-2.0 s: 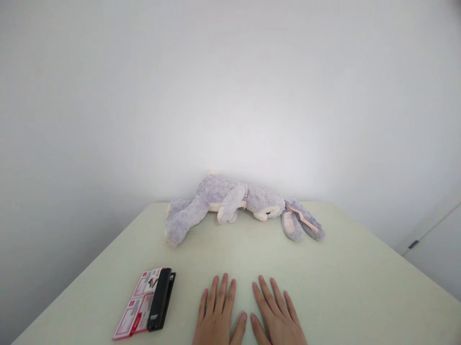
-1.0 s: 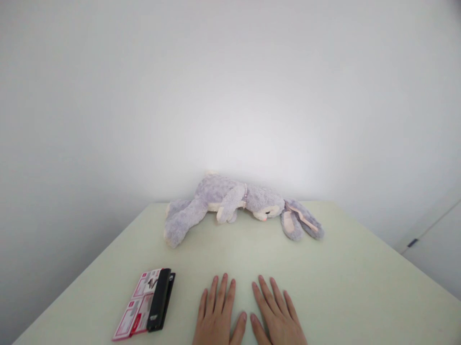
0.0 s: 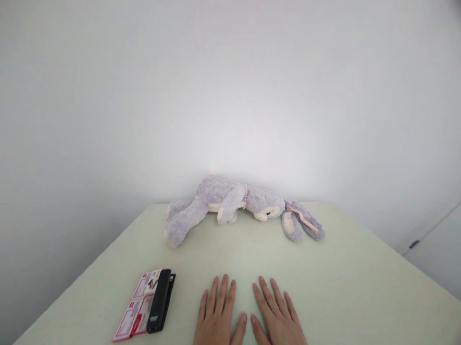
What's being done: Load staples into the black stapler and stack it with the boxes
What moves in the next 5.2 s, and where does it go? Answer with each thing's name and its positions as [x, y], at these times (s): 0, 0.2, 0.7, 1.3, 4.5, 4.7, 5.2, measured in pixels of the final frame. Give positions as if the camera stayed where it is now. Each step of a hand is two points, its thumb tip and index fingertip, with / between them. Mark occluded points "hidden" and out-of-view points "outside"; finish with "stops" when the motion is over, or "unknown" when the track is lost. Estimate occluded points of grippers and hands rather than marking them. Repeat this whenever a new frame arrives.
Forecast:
red and white staple box: [143, 315] [143, 315] [143, 315] [143, 315] [259, 322] [251, 326] [253, 326]
right hand: [254, 317]/[254, 287] [255, 317]/[254, 287] [255, 317]/[254, 287] [254, 317]/[253, 286] [273, 317]/[269, 315] [262, 324]/[253, 324] [272, 317]/[262, 320]

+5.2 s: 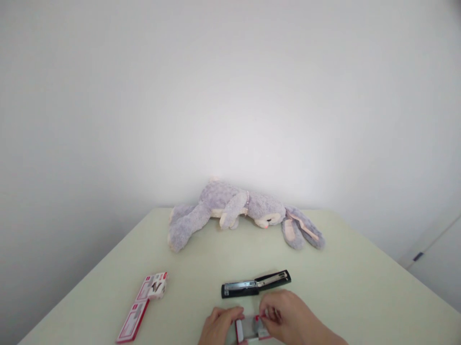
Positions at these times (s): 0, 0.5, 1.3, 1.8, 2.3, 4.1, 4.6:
black stapler: [256, 286] [256, 286] [266, 302] [267, 304] [249, 308] [248, 312] [249, 316]
red and white staple box: [133, 321] [133, 321] [133, 321] [133, 321] [133, 321] hidden [238, 327]
right hand: [272, 322]/[263, 325] outside/[260, 319] [251, 315]/[244, 312] [270, 315]/[277, 330] [255, 319]/[255, 312] [247, 310]/[245, 302] [248, 318]/[246, 307]

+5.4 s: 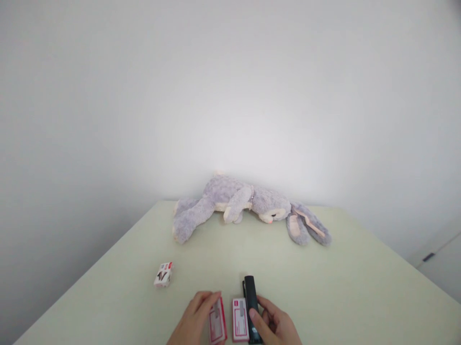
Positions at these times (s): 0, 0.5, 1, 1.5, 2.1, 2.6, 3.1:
black stapler: [251, 308] [252, 306] [281, 298] [308, 289] [335, 281] stops
red and white staple box: [217, 321] [239, 316] [239, 316] [245, 318] [327, 287] stops
small white staple remover box: [164, 275] [160, 276] [232, 282] [241, 286] [315, 264] stops
left hand: [210, 340]/[221, 295] [176, 271]/[175, 267] [230, 274]/[232, 283] [239, 302]/[244, 298] [320, 280]/[320, 282] [239, 304]/[241, 287] [228, 312]/[231, 288]
right hand: [252, 308]/[249, 298] [256, 323]/[268, 287] unknown

